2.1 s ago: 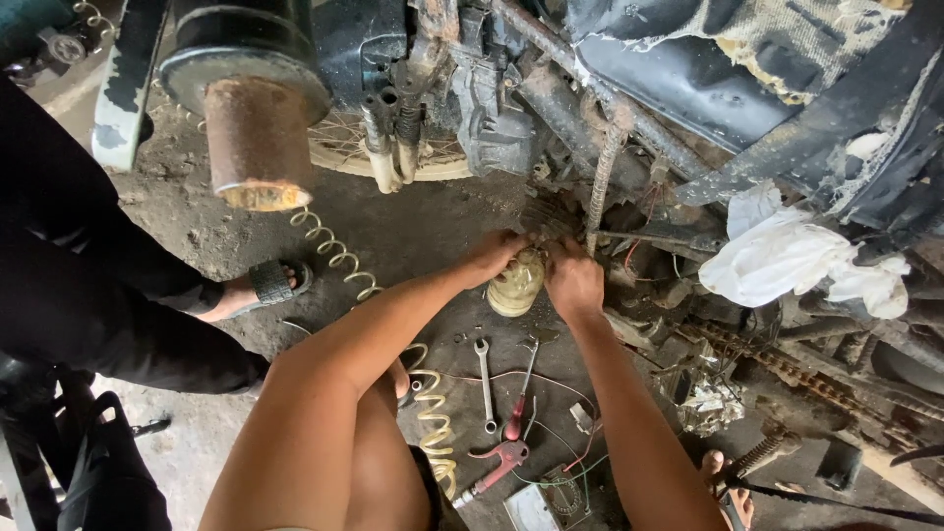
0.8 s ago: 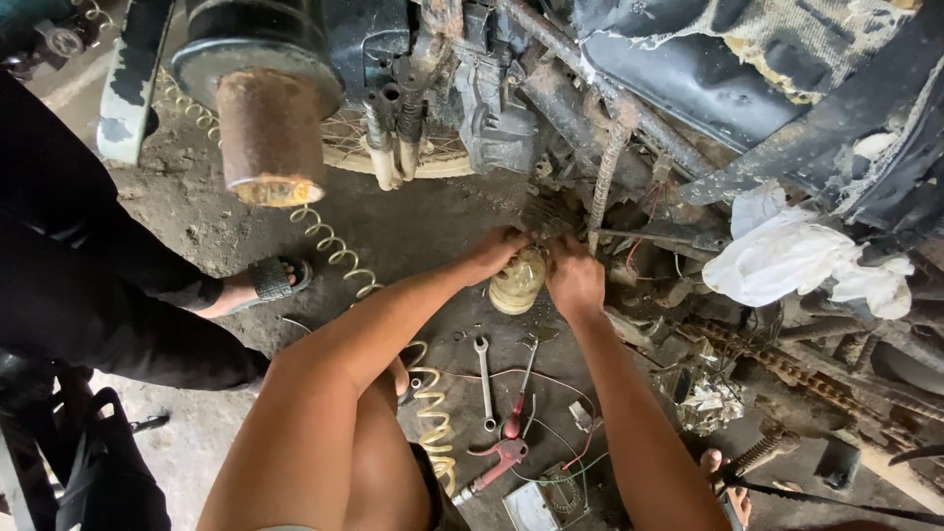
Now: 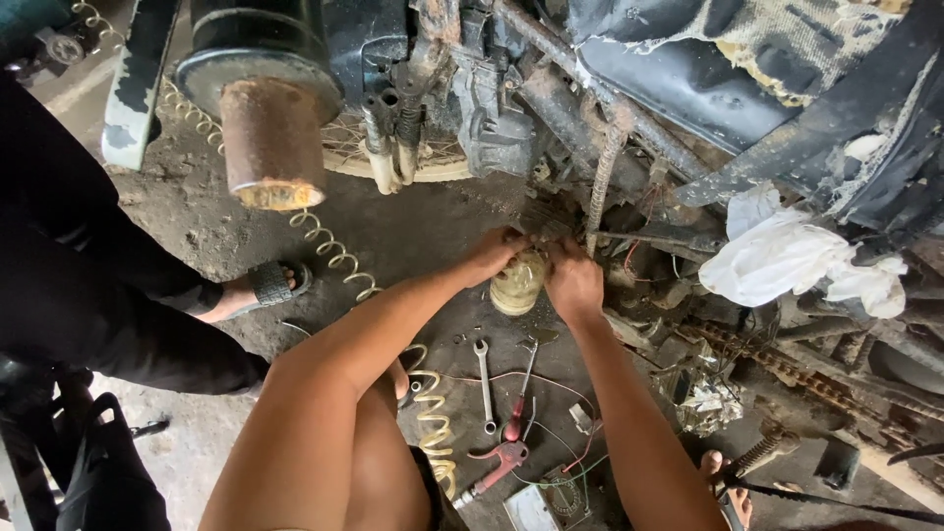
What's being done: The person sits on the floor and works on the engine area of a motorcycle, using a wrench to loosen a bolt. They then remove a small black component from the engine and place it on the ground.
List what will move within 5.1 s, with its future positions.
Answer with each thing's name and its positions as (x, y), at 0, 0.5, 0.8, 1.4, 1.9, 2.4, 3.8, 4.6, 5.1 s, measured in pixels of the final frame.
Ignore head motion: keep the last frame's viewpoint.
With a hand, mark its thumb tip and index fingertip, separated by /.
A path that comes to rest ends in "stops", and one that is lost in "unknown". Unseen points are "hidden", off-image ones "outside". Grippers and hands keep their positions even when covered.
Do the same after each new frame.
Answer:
crumpled dirty plastic wrap: (710, 401) (710, 401) (710, 401) (708, 390) (696, 394) (691, 384) (646, 358) (665, 359) (660, 364)
right hand: (554, 258)/(546, 251) (551, 257)/(545, 249) (548, 270)/(550, 255) (689, 388)/(738, 402) (675, 395)/(704, 395) (689, 390)/(690, 381) (621, 367)/(661, 363) (634, 369)/(680, 371) (676, 362)/(700, 362)

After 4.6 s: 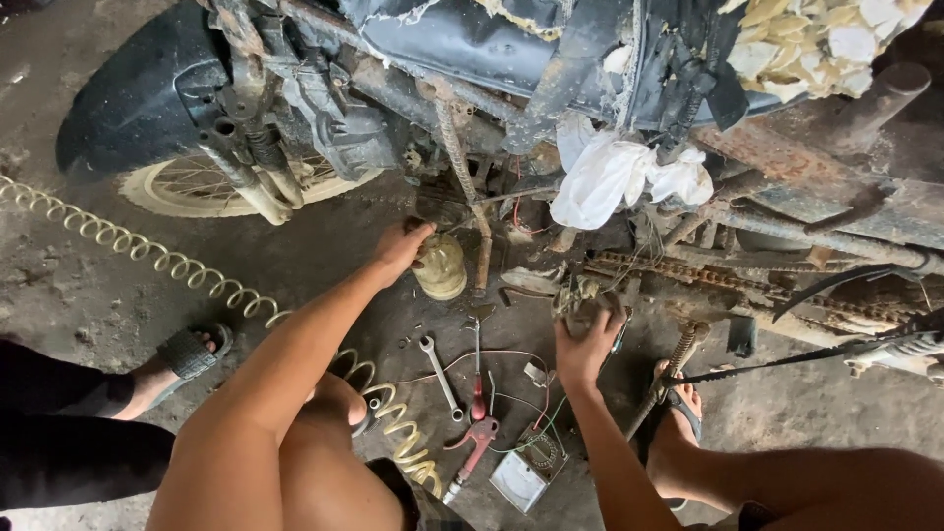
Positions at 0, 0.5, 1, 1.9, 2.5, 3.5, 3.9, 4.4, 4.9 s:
crumpled dirty plastic wrap: (580, 298) (574, 304) (568, 330) (593, 276) (622, 271) (589, 289) (584, 296) (587, 296) (592, 298)
right hand: (558, 316)/(596, 304) (585, 298)/(610, 289) (584, 318)/(584, 323) (614, 284)/(622, 275) (647, 269)/(642, 278) (620, 285)/(610, 293) (613, 287)/(598, 277) (616, 296)/(594, 291) (619, 287)/(597, 277)

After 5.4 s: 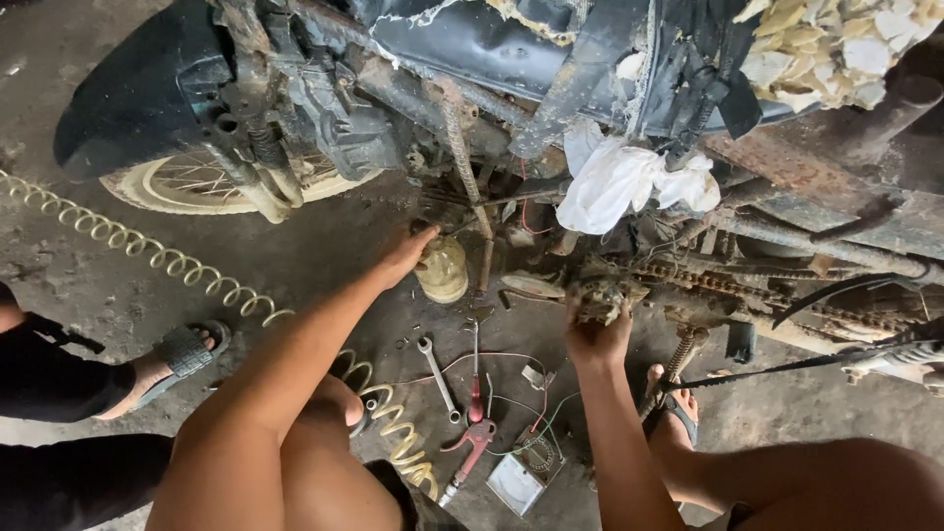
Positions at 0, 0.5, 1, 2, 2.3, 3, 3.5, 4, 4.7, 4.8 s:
small black box component with wires: (606, 295) (618, 299) (627, 298) (606, 304) (613, 299) (619, 309) (621, 309) (609, 315) (599, 315) (616, 324)
crumpled dirty plastic wrap: (597, 298) (599, 310) (606, 307) (587, 307) (588, 309) (596, 314) (600, 317) (589, 321) (579, 314) (582, 322)
right hand: (622, 295)/(598, 289) (625, 296)/(609, 287) (621, 300)/(621, 291) (586, 316)/(601, 303) (606, 303)/(593, 293) (583, 294)/(606, 309) (595, 323)/(626, 313) (578, 313)/(598, 300) (577, 315)/(609, 275) (576, 323)/(602, 295)

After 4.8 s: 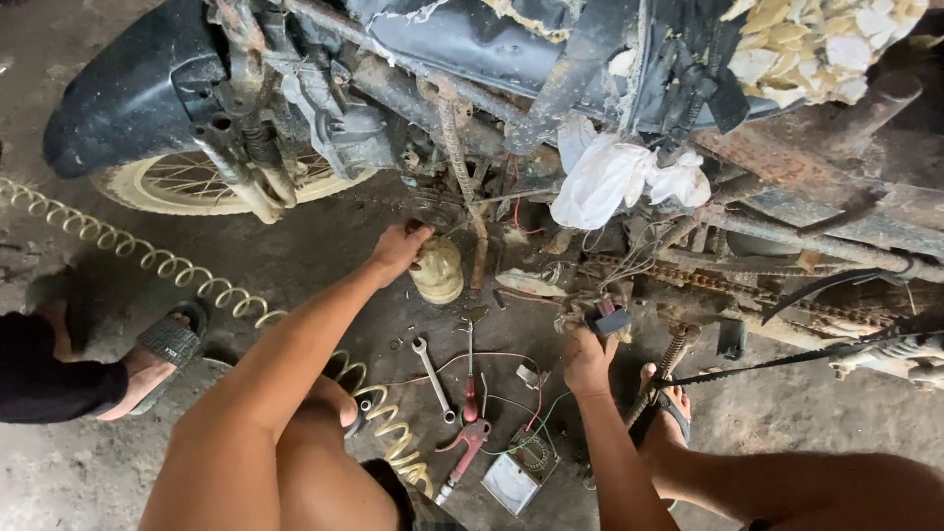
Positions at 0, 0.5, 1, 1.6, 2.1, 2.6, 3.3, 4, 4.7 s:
small black box component with wires: (609, 320) (572, 285) (572, 289) (582, 309) (586, 327) (580, 333) (631, 349) (759, 287) (793, 283)
crumpled dirty plastic wrap: (575, 319) (595, 294) (592, 299) (569, 309) (558, 330) (549, 347) (514, 329) hidden hidden
right hand: (570, 320)/(595, 292) (577, 317)/(625, 262) (613, 297)/(625, 278) (583, 302)/(594, 281) (578, 296)/(552, 312) (569, 325)/(547, 326) (637, 331)/(621, 338) (785, 279)/(766, 274) (792, 295)/(831, 262)

